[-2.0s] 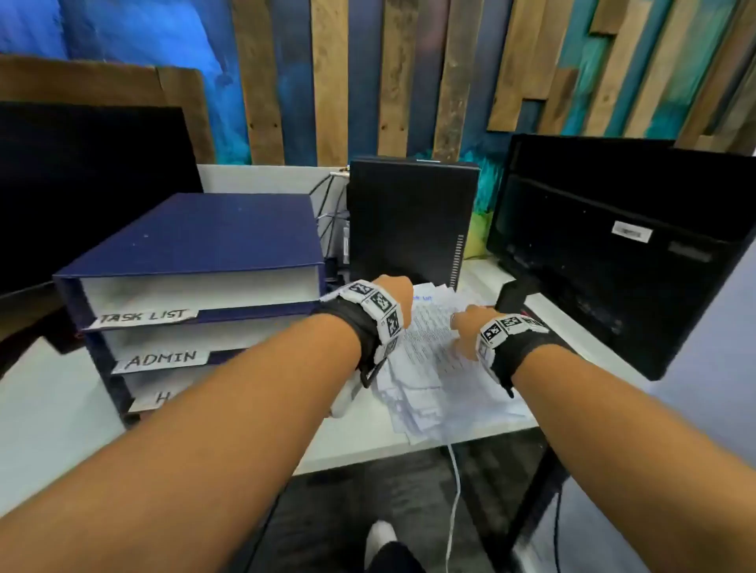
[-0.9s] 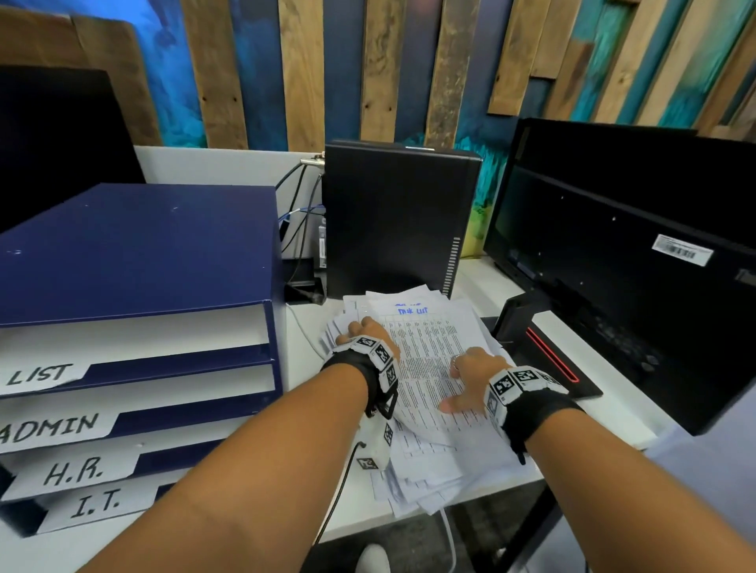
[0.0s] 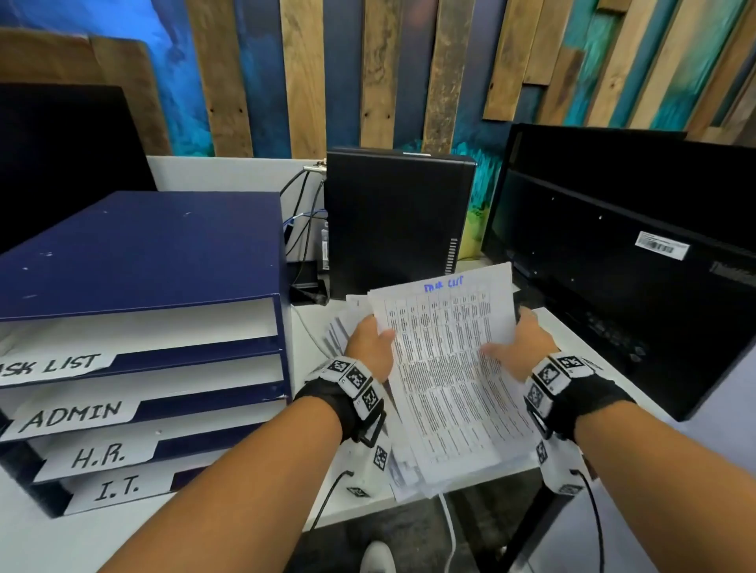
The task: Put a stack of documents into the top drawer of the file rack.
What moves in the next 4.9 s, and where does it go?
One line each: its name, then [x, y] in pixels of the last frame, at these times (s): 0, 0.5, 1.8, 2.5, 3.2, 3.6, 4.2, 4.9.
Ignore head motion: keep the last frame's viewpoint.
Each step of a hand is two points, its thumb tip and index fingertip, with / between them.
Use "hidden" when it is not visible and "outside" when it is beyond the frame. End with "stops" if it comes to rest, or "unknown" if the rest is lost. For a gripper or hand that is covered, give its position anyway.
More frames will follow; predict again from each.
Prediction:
stack of papers with blue TASK LIST heading: [449, 372] [465, 383] [438, 362] [320, 494] [126, 487] [121, 376] [98, 345] [139, 325]
left hand: [388, 328]/[391, 324] [390, 370]/[368, 351] [379, 330]/[387, 335] [209, 401]/[235, 422] outside [11, 392]/[34, 398] outside [111, 340]/[130, 361]
right hand: [487, 347]/[521, 315] [523, 361]/[517, 348] [477, 336]/[493, 322] [377, 417]/[379, 382] [228, 453]/[211, 445] [228, 371]/[236, 384] [236, 355]/[249, 335] [177, 362]/[203, 349]

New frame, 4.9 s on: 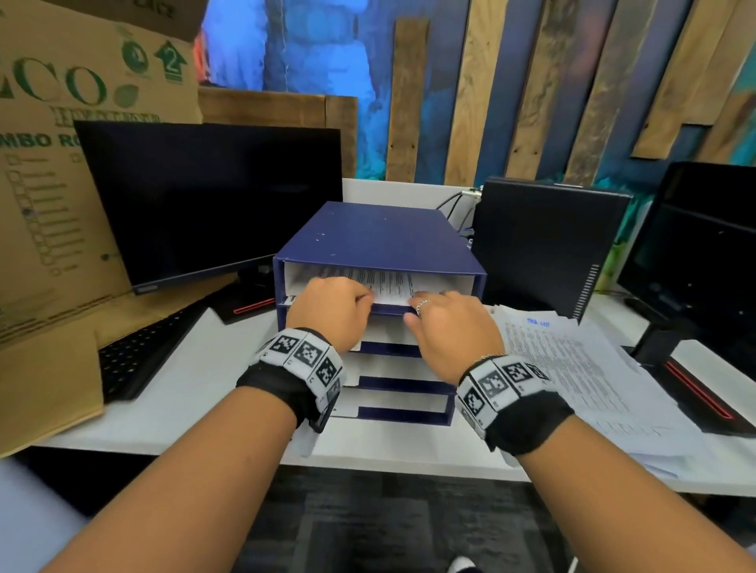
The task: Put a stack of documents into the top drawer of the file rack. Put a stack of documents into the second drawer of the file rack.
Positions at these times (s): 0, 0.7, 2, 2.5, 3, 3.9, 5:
stack of papers with blue TASK LIST heading: [567, 369] [567, 369] [597, 359] [598, 372] [435, 416] [375, 300] [383, 282]
left hand: [364, 291]/[365, 309] [540, 373]/[545, 367] [530, 321]/[530, 326] [513, 317]/[516, 310] [360, 350]/[370, 367] [293, 313]/[311, 309] [370, 298]/[365, 292]
right hand: [407, 311]/[413, 309] [570, 391]/[569, 382] [617, 364]/[653, 347] [644, 356]/[641, 336] [487, 387]/[481, 369] [453, 292]/[468, 302] [404, 305]/[411, 321]

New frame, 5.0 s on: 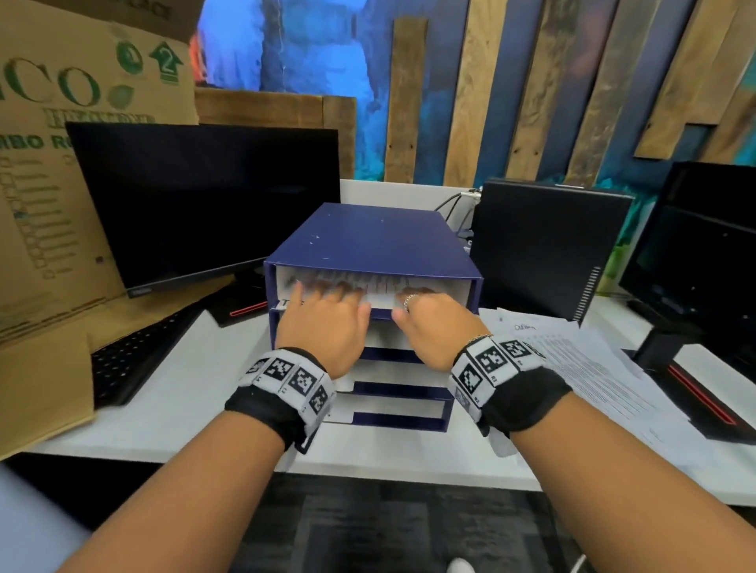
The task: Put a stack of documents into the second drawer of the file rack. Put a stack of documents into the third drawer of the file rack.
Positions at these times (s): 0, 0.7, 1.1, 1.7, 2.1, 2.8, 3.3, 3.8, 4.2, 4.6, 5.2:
papers headed Admin: [573, 369] [573, 369] [573, 369] [582, 382] [607, 373] [632, 392] [585, 415] [421, 485] [367, 404] [363, 351] [374, 333]
left hand: [364, 302]/[360, 296] [533, 388]/[522, 369] [518, 360]/[502, 353] [517, 369]/[510, 365] [549, 347]/[548, 335] [564, 372]/[565, 366] [499, 372]/[506, 377] [341, 432]/[344, 466] [287, 377]/[290, 392] [290, 359]/[298, 364] [355, 355]/[351, 340]
right hand: [398, 310]/[406, 326] [580, 408]/[580, 413] [584, 411]/[587, 420] [581, 403]/[580, 399] [617, 386]/[650, 357] [675, 363]/[682, 367] [633, 383]/[626, 365] [472, 431]/[472, 414] [431, 415]/[422, 410] [437, 380]/[438, 377] [411, 353]/[411, 351]

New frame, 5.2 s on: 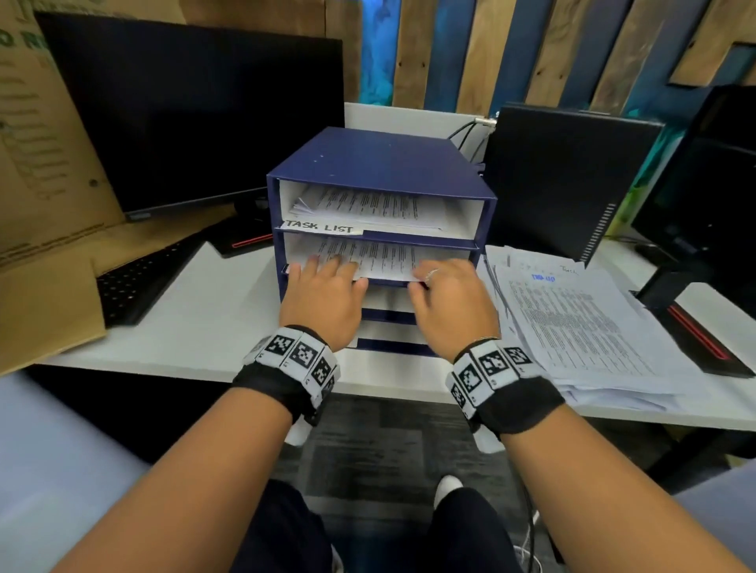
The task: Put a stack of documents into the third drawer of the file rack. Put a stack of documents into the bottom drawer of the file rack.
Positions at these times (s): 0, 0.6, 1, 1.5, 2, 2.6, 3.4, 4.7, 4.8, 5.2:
stack of papers with blue TASK LIST heading: [569, 325] [569, 325] [569, 325] [567, 314] [597, 300] [540, 331] [374, 298] [379, 216] [378, 214] [385, 212]
left hand: [361, 279]/[356, 267] [478, 310]/[485, 321] [534, 325]/[529, 336] [534, 312]/[521, 314] [534, 297]/[539, 282] [460, 323]/[471, 319] [304, 247]/[305, 266] [367, 228]/[353, 245] [369, 224]/[353, 240] [380, 219]/[363, 231]
right hand: [417, 277]/[416, 276] [528, 301]/[517, 300] [584, 330]/[587, 327] [561, 342]/[568, 340] [627, 294]/[681, 274] [603, 320]/[604, 297] [437, 317]/[428, 309] [434, 230]/[430, 226] [411, 232]/[414, 223] [416, 230]/[416, 243]

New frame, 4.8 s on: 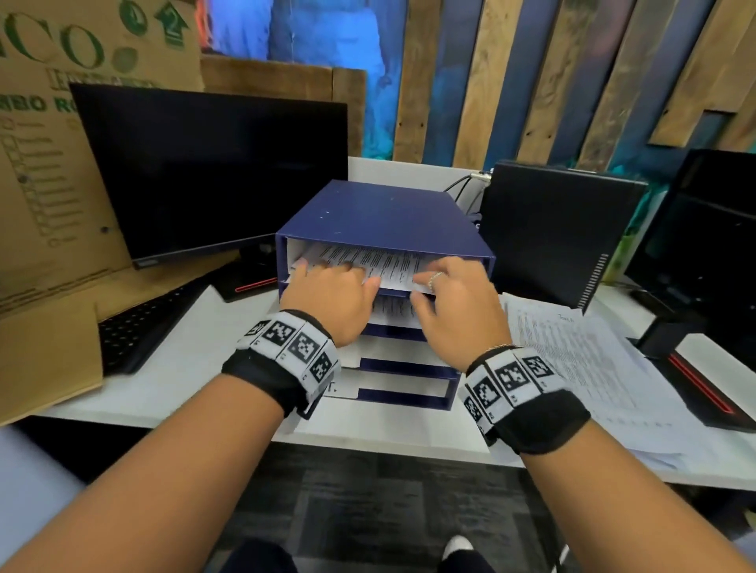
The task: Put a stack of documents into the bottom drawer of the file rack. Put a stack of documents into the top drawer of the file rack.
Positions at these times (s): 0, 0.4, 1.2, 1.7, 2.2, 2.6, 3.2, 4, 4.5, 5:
stack of papers with blue TASK LIST heading: [380, 265] [386, 262] [352, 258] [352, 258] [352, 258] [352, 258] [352, 258] hidden hidden hidden
papers headed Task: [573, 358] [573, 358] [573, 358] [586, 377] [615, 407] [616, 396] [519, 409] [370, 317] [382, 269] [383, 266]
left hand: [373, 279]/[356, 292] [383, 274]/[366, 283] [538, 368]/[528, 365] [528, 351]/[523, 354] [572, 384]/[579, 384] [551, 369]/[553, 353] [419, 369]/[430, 371] [298, 291]/[296, 322] [311, 259]/[311, 266] [388, 276]/[370, 281]
right hand: [413, 288]/[416, 277] [418, 285]/[418, 296] [596, 385]/[594, 378] [602, 400]/[593, 395] [628, 412]/[664, 391] [666, 387]/[677, 368] [574, 396]/[574, 378] [441, 324]/[443, 337] [462, 305]/[467, 291] [450, 305]/[444, 302]

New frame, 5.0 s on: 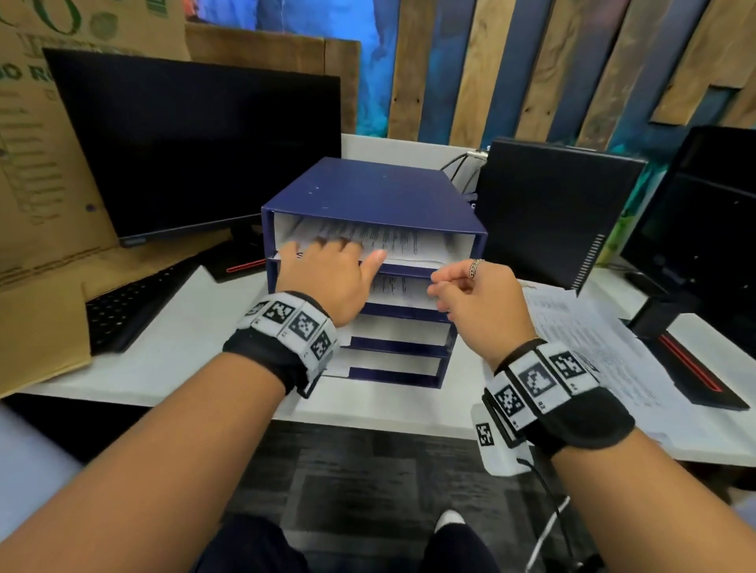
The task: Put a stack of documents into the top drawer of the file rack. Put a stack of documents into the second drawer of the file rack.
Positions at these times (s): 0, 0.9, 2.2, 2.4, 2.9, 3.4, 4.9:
papers headed H.R.: [579, 343] [579, 343] [569, 346] [518, 395] [371, 413] [371, 345] [362, 329]
left hand: [377, 252]/[360, 258] [537, 356]/[521, 340] [498, 333]/[503, 324] [439, 361]/[444, 378] [294, 393]/[295, 418] [299, 364]/[303, 377] [517, 349]/[515, 341]
right hand: [440, 282]/[434, 279] [565, 379]/[578, 361] [626, 339]/[639, 323] [576, 379]/[580, 363] [437, 433]/[433, 431] [441, 348]/[442, 358] [541, 355]/[546, 371]

